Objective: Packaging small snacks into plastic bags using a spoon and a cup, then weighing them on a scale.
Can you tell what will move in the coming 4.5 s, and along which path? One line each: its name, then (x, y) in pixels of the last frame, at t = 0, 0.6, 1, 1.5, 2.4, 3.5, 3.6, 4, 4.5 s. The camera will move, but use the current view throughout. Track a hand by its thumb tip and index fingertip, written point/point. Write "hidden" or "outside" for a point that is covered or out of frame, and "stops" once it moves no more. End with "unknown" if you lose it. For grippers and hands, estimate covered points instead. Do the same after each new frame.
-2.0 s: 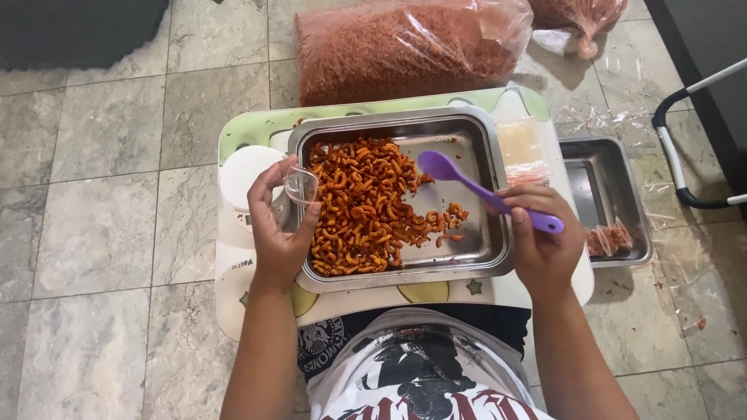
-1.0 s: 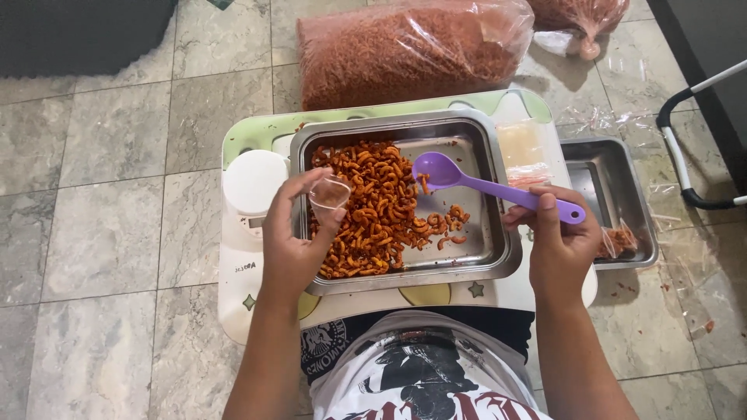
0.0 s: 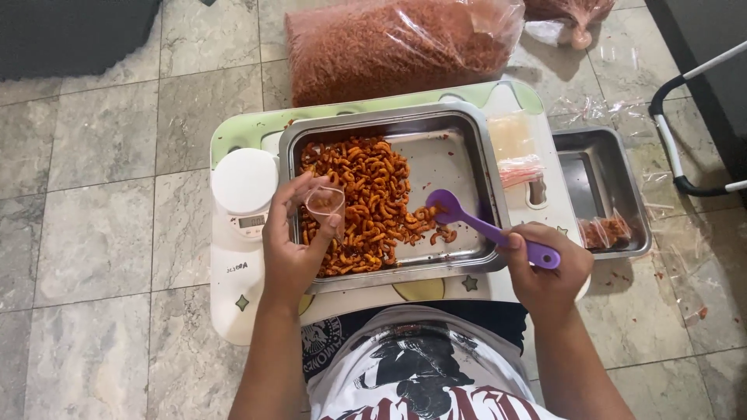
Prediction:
purple plastic spoon: (483, 228) (437, 220) (457, 189) (467, 190) (458, 200) (457, 189) (460, 190) (452, 197) (467, 174)
small clear plastic bag: (324, 207) (337, 217) (335, 218) (332, 218) (331, 221) stops
left hand: (340, 217)/(311, 174) (354, 234)/(324, 181) (351, 235)/(326, 184) (343, 230)/(321, 183) (346, 235)/(320, 181) (344, 234)/(325, 189) stops
right hand: (514, 234)/(509, 238) (481, 256)/(476, 241) (483, 214)/(480, 207) (508, 204)/(496, 197) (493, 212)/(485, 207) (490, 201)/(485, 195) (495, 202)/(489, 197) (500, 219)/(490, 210) (493, 193)/(491, 184)

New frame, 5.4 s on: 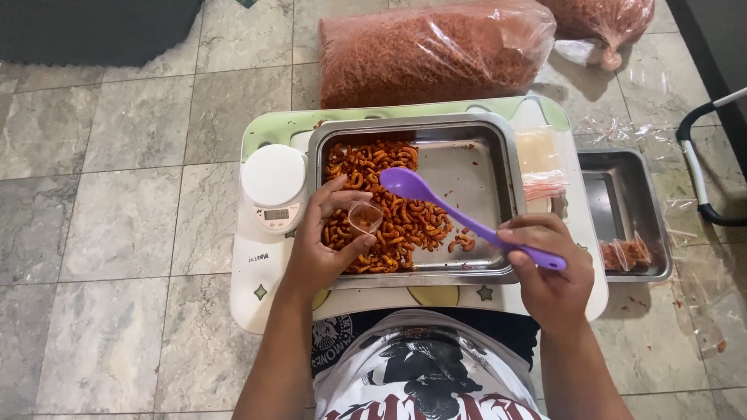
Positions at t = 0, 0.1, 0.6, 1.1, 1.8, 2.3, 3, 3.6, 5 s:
purple plastic spoon: (462, 218) (480, 207) (488, 205) (480, 200) (482, 202) (470, 214) (459, 181) (487, 188) (472, 195)
left hand: (375, 239)/(346, 179) (374, 238)/(348, 182) (368, 235)/(355, 192) (367, 230)/(352, 185) (369, 230)/(355, 186) (374, 235)/(356, 183) (371, 234)/(358, 190) (373, 232)/(361, 192) (367, 226)/(358, 189)
right hand: (505, 247)/(499, 232) (515, 230)/(510, 221) (523, 221)/(518, 214) (509, 220)/(506, 212) (530, 215)/(520, 210) (521, 240)/(510, 227) (487, 205)/(476, 189) (524, 216)/(513, 198) (519, 220)/(506, 206)

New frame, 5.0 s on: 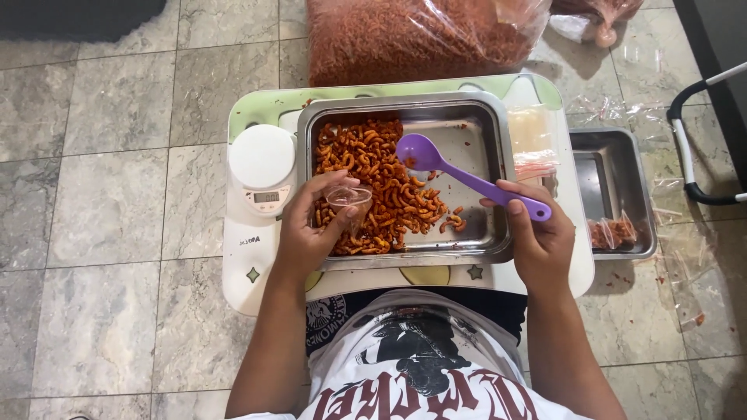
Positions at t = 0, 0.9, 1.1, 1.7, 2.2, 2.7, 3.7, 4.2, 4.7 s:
purple plastic spoon: (465, 177) (482, 190) (470, 190) (477, 180) (460, 191) (457, 156) (440, 199) (455, 174) (456, 190)
right hand: (512, 202)/(499, 188) (514, 212)/(507, 203) (506, 210)/(493, 200) (521, 207)/(510, 190) (510, 231)/(497, 210) (482, 187)/(475, 168) (494, 236)/(478, 215) (483, 197)/(474, 179) (513, 224)/(497, 203)

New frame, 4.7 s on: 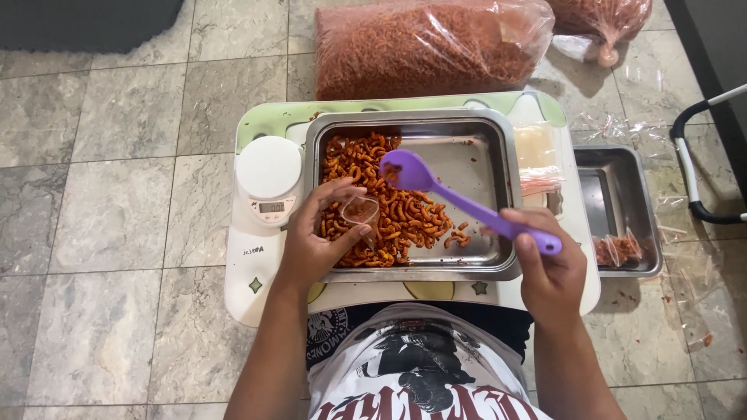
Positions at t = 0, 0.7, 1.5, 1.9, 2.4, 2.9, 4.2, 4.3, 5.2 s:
purple plastic spoon: (460, 202) (457, 197) (450, 211) (484, 203) (479, 198) (483, 192) (469, 185) (472, 188) (465, 189)
right hand: (516, 236)/(500, 215) (492, 219)/(482, 207) (505, 252)/(494, 232) (520, 226)/(512, 213) (527, 218)/(511, 208) (542, 212)/(524, 200) (518, 208)/(504, 191) (524, 213)/(509, 196) (501, 209)/(490, 195)

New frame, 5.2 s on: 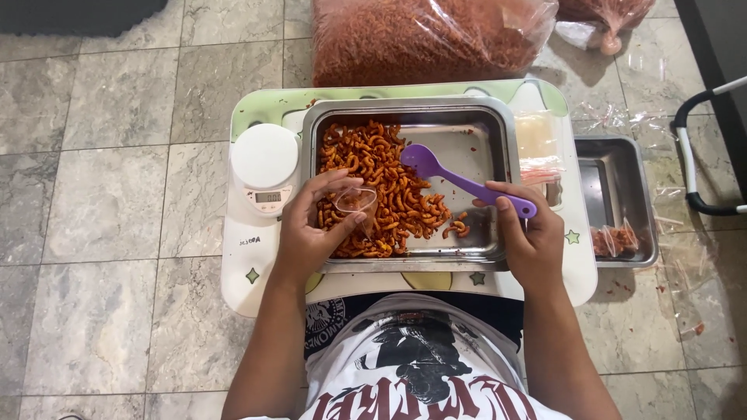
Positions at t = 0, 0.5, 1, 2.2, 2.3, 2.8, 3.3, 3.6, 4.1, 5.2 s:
purple plastic spoon: (462, 182) (473, 188) (466, 177) (465, 177) (467, 170) (454, 175) (443, 172) (452, 173) (452, 172) (462, 175)
small clear plastic bag: (356, 208) (353, 203) (354, 204) (359, 185) (358, 185) (365, 188) (356, 185) (359, 185) stops
left hand: (364, 217)/(346, 171) (363, 216)/(332, 165) (365, 218)/(332, 165) (369, 199)/(348, 151) (368, 197)/(347, 150) (374, 205)/(351, 151) (363, 195)/(345, 153) (369, 199)/(350, 151) (372, 202)/(353, 156) (373, 204)/(355, 155)
right hand: (499, 202)/(488, 188) (524, 213)/(507, 195) (503, 213)/(494, 192) (508, 193)/(490, 182) (514, 192)/(497, 178) (503, 213)/(487, 192) (472, 204)/(463, 185) (485, 199)/(474, 183) (489, 197)/(474, 181) (498, 195)/(483, 180)

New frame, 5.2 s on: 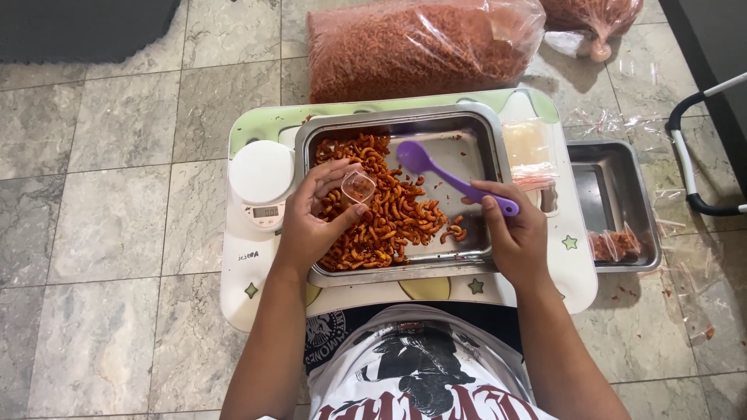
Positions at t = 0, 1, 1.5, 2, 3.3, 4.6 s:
right hand: (486, 198)/(471, 184) (490, 199)/(474, 188) (486, 200)/(474, 184) (494, 198)/(479, 189) (503, 215)/(489, 196) (493, 194)/(479, 184)

